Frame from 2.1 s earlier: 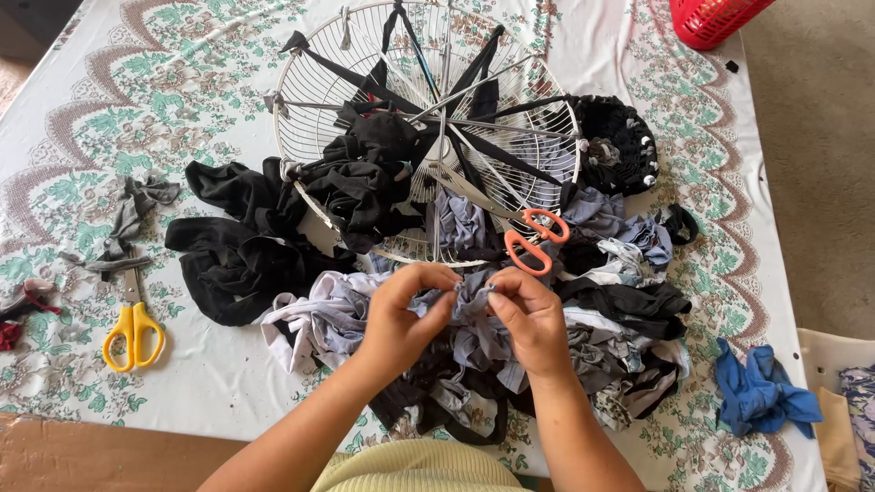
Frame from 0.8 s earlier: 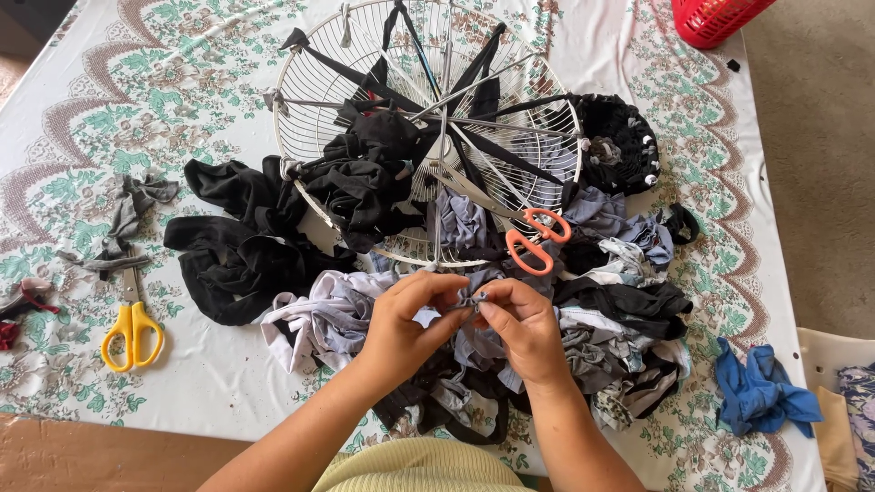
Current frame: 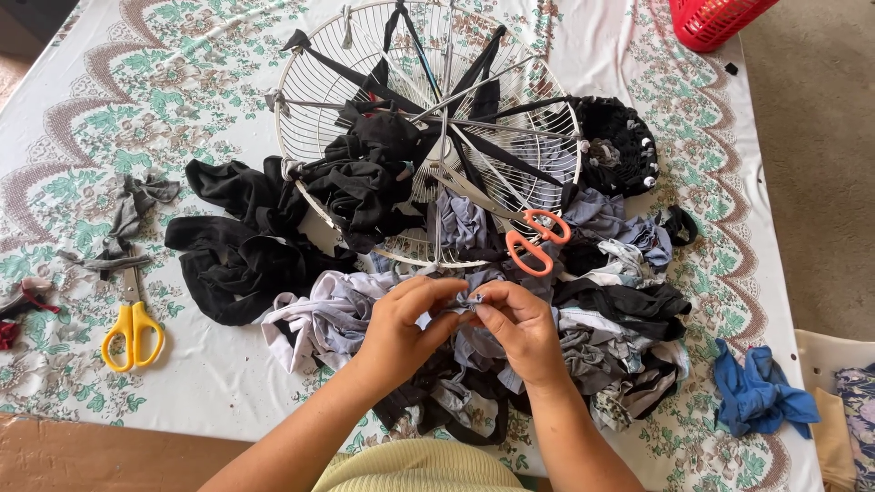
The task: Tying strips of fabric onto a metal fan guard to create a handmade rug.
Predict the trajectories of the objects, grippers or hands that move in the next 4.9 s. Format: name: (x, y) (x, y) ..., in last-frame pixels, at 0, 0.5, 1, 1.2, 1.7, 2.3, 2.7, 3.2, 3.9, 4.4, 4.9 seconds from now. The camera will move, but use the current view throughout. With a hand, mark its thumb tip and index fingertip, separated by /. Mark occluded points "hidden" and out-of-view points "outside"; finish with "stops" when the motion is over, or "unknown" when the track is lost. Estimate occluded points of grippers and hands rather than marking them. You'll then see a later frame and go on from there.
blue-gray fabric strip: (465, 305) (464, 311) (464, 316) (456, 321) (460, 331) (456, 324) (454, 326) (451, 324) (452, 325) (456, 329) (470, 330)
left hand: (461, 310)/(467, 287) (460, 314)/(460, 306) (453, 305)/(463, 300) (443, 308)/(454, 313) (448, 329)/(457, 334) (447, 321)/(436, 322) (445, 316)/(443, 322) (437, 322)/(437, 306) (443, 311)/(441, 311) (449, 317)/(446, 314) (458, 318)/(460, 325)
right hand: (477, 305)/(476, 302) (469, 310)/(470, 306) (469, 314)/(465, 317) (462, 319)/(454, 312) (458, 326)/(453, 325) (460, 310)/(458, 305) (462, 323)/(458, 323) (454, 323)/(456, 308) (456, 307)/(456, 311) (452, 325)/(460, 319) (479, 326)/(481, 333)

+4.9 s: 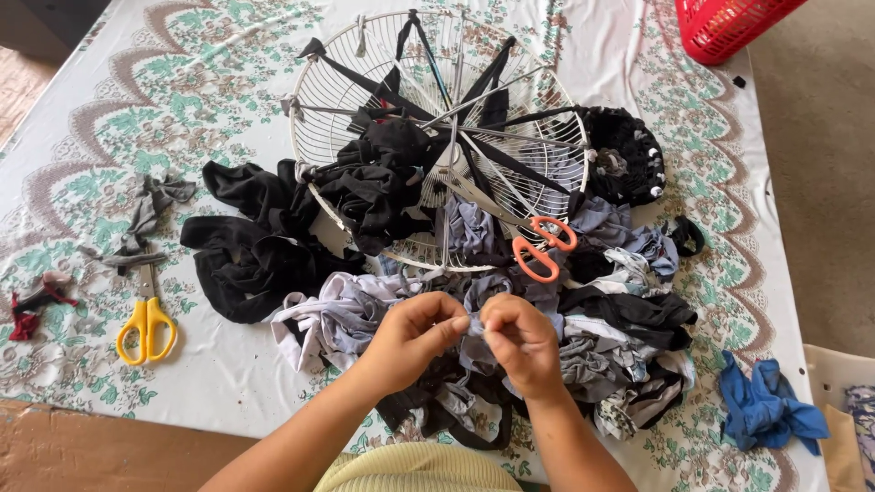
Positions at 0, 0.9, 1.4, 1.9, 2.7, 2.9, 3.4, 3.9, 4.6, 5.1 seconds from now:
blue-gray fabric strip: (474, 333) (461, 338) (458, 332) (457, 337) (459, 308) (464, 306) (469, 295) (461, 320) (466, 322) (462, 328)
left hand: (463, 322)/(465, 329) (447, 329)/(452, 332) (454, 322)/(454, 319) (455, 321)/(459, 321) (433, 294)/(431, 299) (480, 352)/(461, 348) (470, 312)/(464, 297) (458, 294)/(460, 294) (460, 326)/(458, 308) (450, 319)/(456, 322)
right hand: (483, 330)/(485, 336) (461, 345)/(461, 346) (462, 321)/(458, 323) (459, 329)/(458, 332) (479, 299)/(481, 304) (485, 296)/(484, 294) (479, 308)/(474, 319) (470, 318)/(463, 330) (467, 333)/(463, 327) (467, 346)/(467, 350)

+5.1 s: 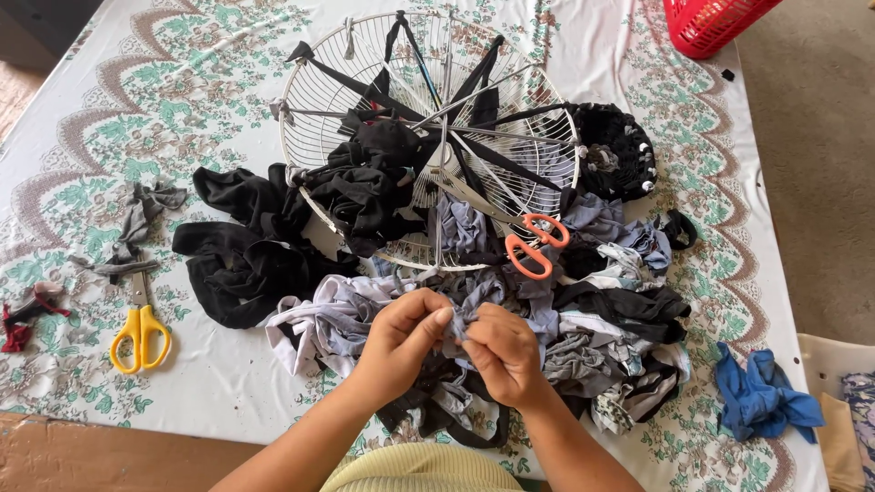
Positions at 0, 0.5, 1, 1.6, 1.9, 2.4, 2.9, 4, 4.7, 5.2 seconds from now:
blue-gray fabric strip: (458, 325) (465, 325) (453, 328) (454, 287) (448, 294) (455, 288) (490, 285) (468, 312) (459, 317) (449, 314)
left hand: (446, 316)/(452, 320) (460, 325)/(456, 308) (448, 317)/(446, 305) (413, 286)/(413, 287) (431, 296)/(429, 295) (416, 284)/(416, 282) (403, 279)/(401, 279) (462, 297)/(461, 302) (455, 298)/(448, 304) (428, 288)/(430, 294)
right hand: (462, 343)/(463, 347) (470, 325)/(474, 315) (459, 324)/(465, 314) (493, 290)/(506, 285) (451, 301)/(453, 297) (470, 291)/(478, 257) (648, 266)/(644, 287) (469, 322)/(472, 328) (469, 331)/(462, 321) (471, 339)/(471, 334)

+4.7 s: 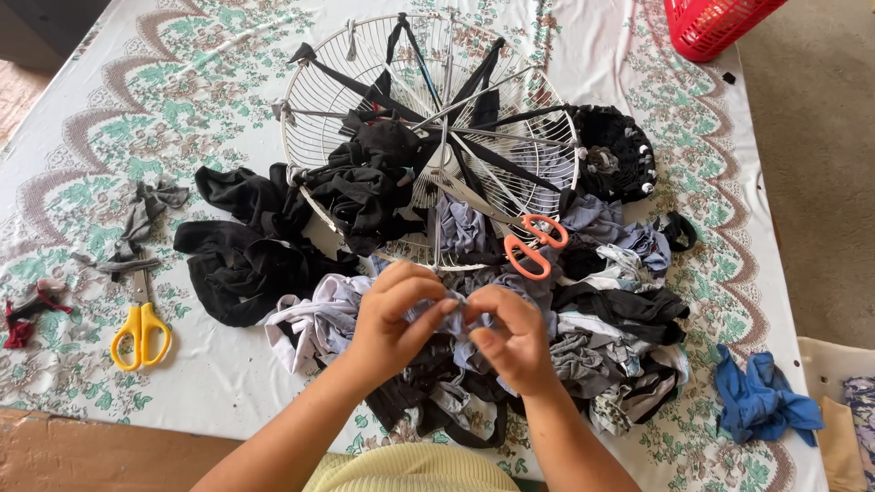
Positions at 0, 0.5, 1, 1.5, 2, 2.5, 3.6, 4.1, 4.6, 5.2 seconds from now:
left hand: (455, 296)/(447, 302) (428, 286)/(429, 292) (454, 301)/(445, 305) (449, 301)/(451, 297) (450, 302)/(455, 299) (451, 316)/(441, 313) (457, 324)/(460, 307) (458, 315)/(460, 312) (451, 312)/(455, 320) (452, 329)/(450, 316)
right hand: (468, 329)/(461, 319) (470, 337)/(470, 332) (471, 313)/(463, 305) (459, 313)/(461, 315) (449, 323)/(452, 332) (471, 317)/(474, 318) (465, 330)/(465, 315) (469, 313)/(463, 314) (469, 328)/(470, 321) (465, 328)/(467, 308)

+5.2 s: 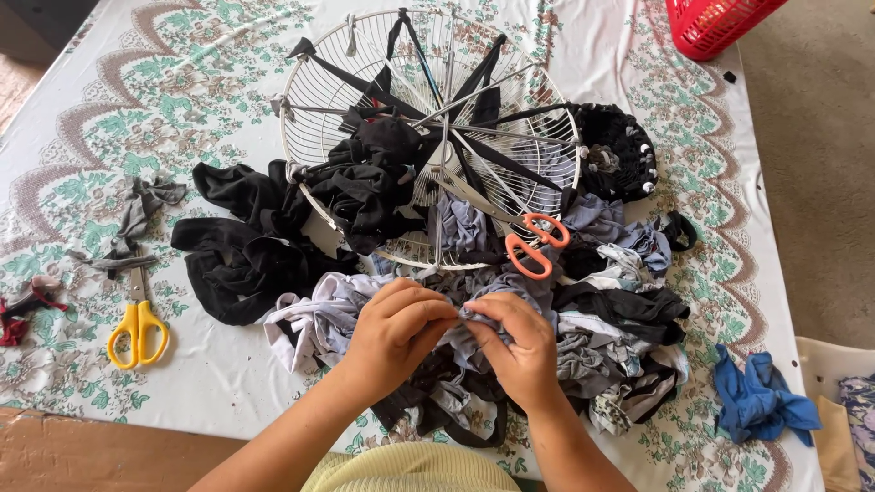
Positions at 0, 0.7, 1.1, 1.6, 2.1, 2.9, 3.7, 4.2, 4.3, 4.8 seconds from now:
blue-gray fabric strip: (466, 320) (460, 325) (452, 332) (461, 327) (466, 328) (473, 318) (437, 245) (475, 301) (454, 268) (482, 314)
left hand: (452, 327)/(450, 314) (447, 326)/(451, 305) (441, 338)/(444, 321) (452, 329)/(450, 329) (458, 336)/(457, 332) (441, 322)/(441, 316) (218, 213)/(239, 228) (450, 314)/(469, 290) (354, 245)/(380, 243) (472, 350)/(480, 275)
right hand: (465, 326)/(467, 306) (462, 330)/(462, 320) (462, 339)/(457, 327) (463, 328)/(459, 319) (473, 328)/(474, 320) (493, 312)/(489, 312) (633, 275)/(623, 266) (504, 309)/(487, 291) (540, 293)/(525, 275) (497, 321)/(476, 299)

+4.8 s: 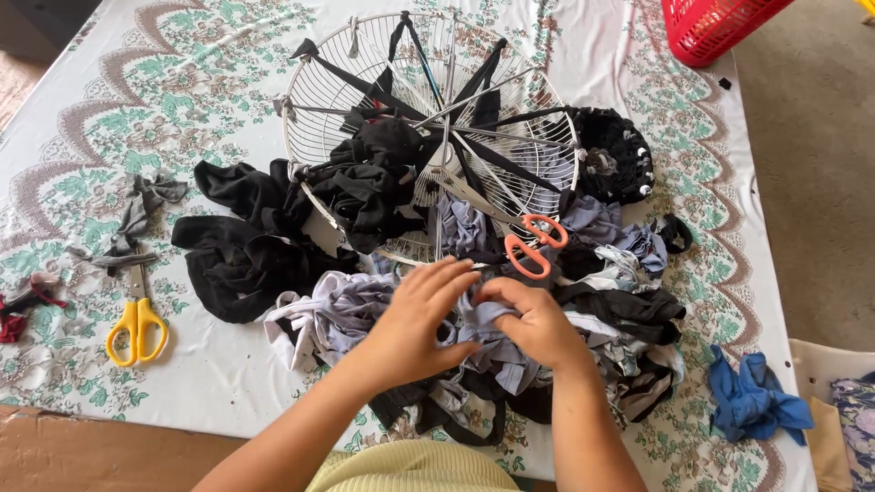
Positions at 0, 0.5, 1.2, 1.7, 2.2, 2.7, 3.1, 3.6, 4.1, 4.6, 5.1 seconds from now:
blue-gray fabric strip: (481, 312) (461, 289) (480, 310) (478, 298) (446, 313) (415, 272) (386, 247) (366, 231) (384, 232) (388, 232) (392, 240)
orange-handled scissors: (510, 225) (510, 225) (510, 225) (510, 225) (510, 225) (515, 232) (531, 247) (466, 322) (455, 315) (451, 318) (458, 312)
left hand: (472, 347)/(480, 273) (396, 296)/(399, 307) (458, 297)/(463, 315) (451, 290)/(462, 266) (450, 304)/(459, 306) (407, 258)/(415, 241) (410, 269)/(396, 229) (393, 252)/(368, 229) (417, 259)/(389, 233) (421, 261)/(393, 228) (418, 256)/(400, 229)
right hand: (496, 319)/(476, 297) (526, 288)/(521, 281) (505, 299)/(507, 293) (516, 283)/(508, 284) (487, 258)/(486, 252) (518, 264)/(530, 229) (518, 291)/(541, 242) (459, 358)/(456, 300) (446, 358)/(448, 299) (440, 351)/(441, 306) (452, 354)/(444, 313)

